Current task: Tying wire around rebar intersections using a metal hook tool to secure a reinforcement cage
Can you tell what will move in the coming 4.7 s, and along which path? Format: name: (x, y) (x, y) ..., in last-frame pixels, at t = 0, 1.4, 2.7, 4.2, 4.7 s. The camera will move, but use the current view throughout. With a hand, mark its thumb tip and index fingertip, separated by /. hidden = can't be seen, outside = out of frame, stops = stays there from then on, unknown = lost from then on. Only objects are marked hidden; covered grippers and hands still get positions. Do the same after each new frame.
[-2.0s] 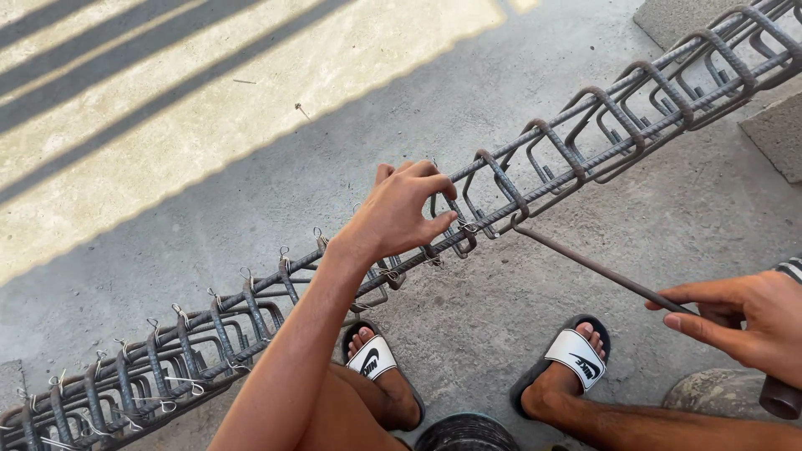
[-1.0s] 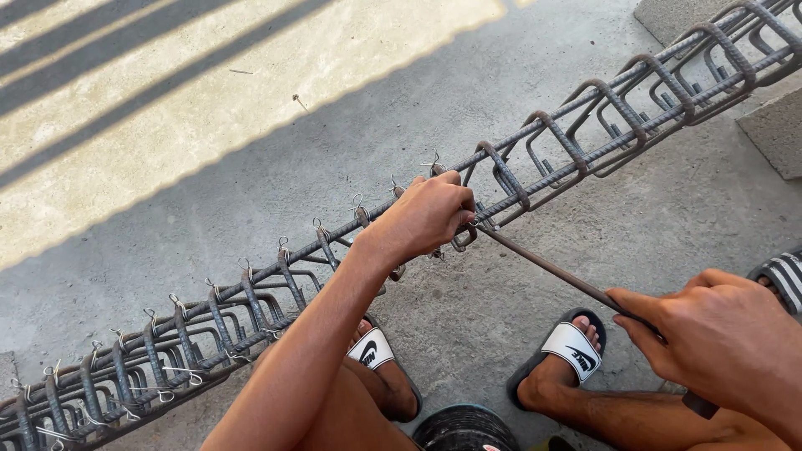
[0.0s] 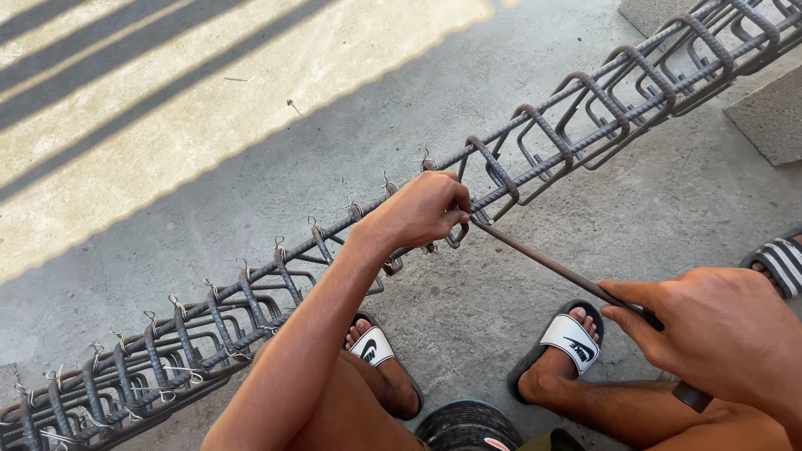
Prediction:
metal hook tool with T-handle: (571, 277) (557, 268) (553, 265) (556, 271) (576, 298)
left hand: (461, 217)/(466, 218) (469, 208)/(464, 212) (467, 205)/(467, 211) (457, 202)/(465, 204) (492, 184)/(480, 190)
right hand: (617, 311)/(622, 298) (595, 311)/(600, 285) (602, 306)/(598, 289) (599, 311)/(614, 305) (603, 318)/(636, 329)

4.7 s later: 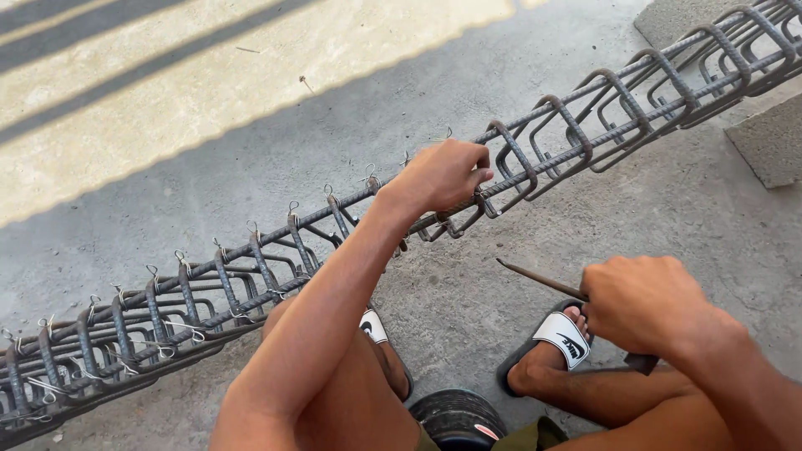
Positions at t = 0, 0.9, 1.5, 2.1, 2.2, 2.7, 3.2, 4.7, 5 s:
metal hook tool with T-handle: (564, 289) (490, 256) (474, 269) (512, 233) (524, 209) (461, 170) (467, 162) (512, 150) (528, 154)
thin silver tie wire: (481, 193) (460, 204) (460, 204) (460, 204) (460, 204) (470, 202) (474, 196) stops
left hand: (493, 172)/(480, 178) (407, 151)/(411, 139) (436, 161)/(444, 160) (454, 156)/(430, 182) (464, 203)/(437, 208) (461, 201)/(448, 207) (468, 190)/(459, 189) (476, 192)/(467, 188) (477, 212)/(471, 195)
right hand: (588, 310)/(619, 322) (508, 288)/(511, 292) (492, 300)/(497, 298) (526, 272)/(526, 275) (536, 258)/(534, 259) (473, 224)/(476, 210) (468, 213)/(478, 204) (529, 186)/(527, 174) (549, 192)/(546, 174)

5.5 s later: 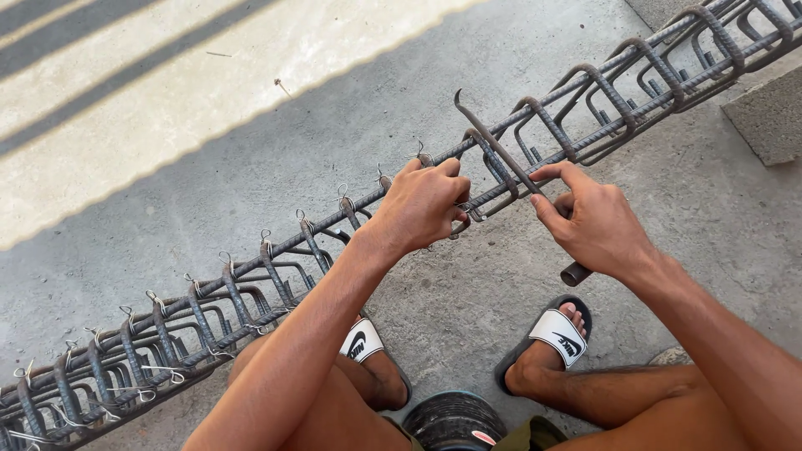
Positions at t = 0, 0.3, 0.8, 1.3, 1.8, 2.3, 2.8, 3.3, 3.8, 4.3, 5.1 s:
metal hook tool with T-handle: (515, 169) (509, 172) (509, 170) (478, 185) (464, 193) (509, 175) (522, 183) (566, 243) (554, 279) (554, 279) (552, 269)
thin silver tie wire: hidden hidden (420, 244) (420, 244) (420, 244) (420, 244) (418, 231) (416, 219) (421, 219) stops
left hand: (466, 218)/(456, 203) (469, 216)/(458, 200) (426, 175)/(418, 175) (420, 186)/(417, 179) (414, 183)/(413, 175) (379, 187)/(369, 196) (408, 252)/(406, 250) (393, 212)/(385, 225) (399, 218)/(387, 231) (419, 216)/(401, 221) (409, 213)/(398, 224)
right hand: (537, 204)/(536, 183) (532, 207)/(527, 187) (532, 208)/(530, 187) (497, 226)/(491, 203) (487, 221)/(479, 203) (538, 217)/(531, 183) (559, 225)/(547, 187) (607, 274)/(579, 244) (590, 298)/(560, 284) (587, 297)/(559, 284) (592, 290)/(576, 284)

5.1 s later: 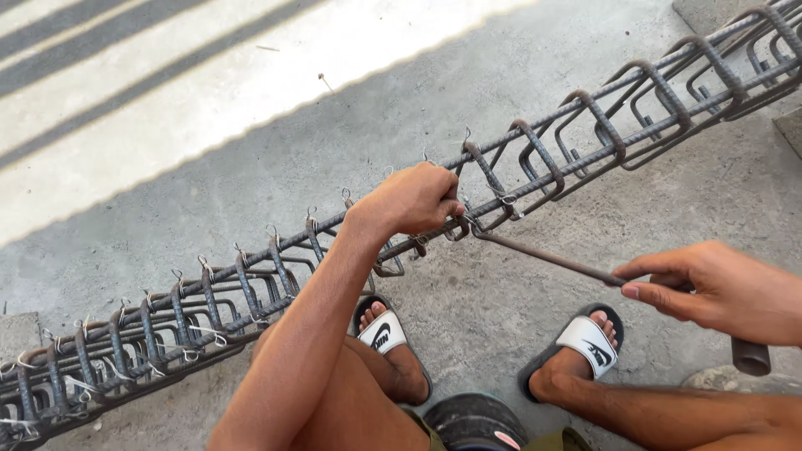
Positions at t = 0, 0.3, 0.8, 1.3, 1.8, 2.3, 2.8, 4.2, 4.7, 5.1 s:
metal hook tool with T-handle: (594, 273) (588, 278) (556, 266) (553, 281) (557, 298) (617, 297) (532, 328) (554, 290) (524, 290) (519, 298)
thin silver tie wire: (469, 218) (469, 219) (461, 213) (465, 212) (466, 216) (473, 214) (483, 208) (484, 205) stops
left hand: (453, 208)/(441, 217) (455, 209)/(441, 222) (456, 201)/(440, 213) (463, 202)/(443, 213) (471, 206)/(448, 216) (478, 206)/(452, 214) (491, 199)/(469, 207) (491, 191)/(472, 200) (487, 189)/(470, 200) (482, 188)/(464, 196)
right hand: (637, 296)/(618, 290) (629, 311)/(612, 302) (599, 296)/(623, 305) (591, 329)/(603, 313) (613, 349)/(619, 333) (580, 367)/(567, 368) (556, 375)/(561, 353) (582, 332)/(589, 313) (539, 340)/(542, 363) (530, 334)/(526, 358)

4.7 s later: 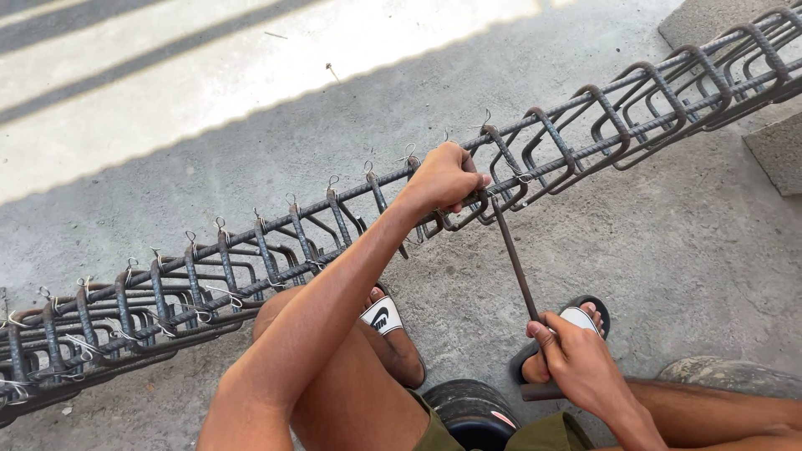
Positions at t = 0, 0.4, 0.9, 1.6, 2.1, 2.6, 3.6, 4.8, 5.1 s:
metal hook tool with T-handle: (521, 281) (516, 287) (529, 280) (570, 273) (582, 281) (569, 269) (554, 320) (562, 312) (642, 260)
thin silver tie wire: (486, 193) (484, 192) (487, 194) (487, 194) (502, 193) (490, 194) hidden hidden (464, 199)
left hand: (490, 181)/(474, 190) (485, 180)/(469, 186) (492, 185)/(468, 190) (490, 187)/(468, 186) (489, 187)/(468, 188) (482, 190)/(464, 188) (478, 206)/(445, 210) (477, 214)/(433, 201) (440, 146)/(416, 162)
right hand: (535, 328)/(536, 351) (526, 322)/(521, 345) (540, 328)/(539, 315) (610, 361)/(593, 298) (643, 376)/(592, 300) (615, 371)/(604, 285) (570, 378)/(592, 365) (594, 369)/(583, 322) (672, 331)/(661, 262)

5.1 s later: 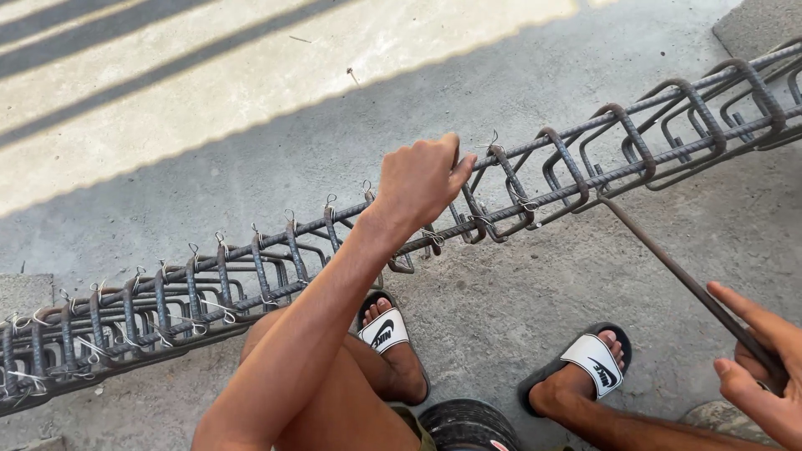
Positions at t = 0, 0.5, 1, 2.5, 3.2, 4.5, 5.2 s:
metal hook tool with T-handle: (692, 287) (637, 339) (623, 352) (514, 222) (539, 193) (593, 175) (580, 204)
thin silver tie wire: (528, 204) (557, 215) (547, 203) (537, 200) stops
left hand: (470, 154)/(444, 170) (555, 223)/(514, 212) (540, 205)/(508, 204) (440, 188)/(423, 180) (425, 162)/(409, 172) (493, 157)/(485, 151) (505, 160)/(511, 163)
right hand: (722, 369)/(715, 291) (675, 423)/(676, 363) (649, 423)/(648, 377) (520, 313)/(526, 226) (552, 295)/(554, 211) (594, 285)/(596, 201) (594, 300)/(589, 223)

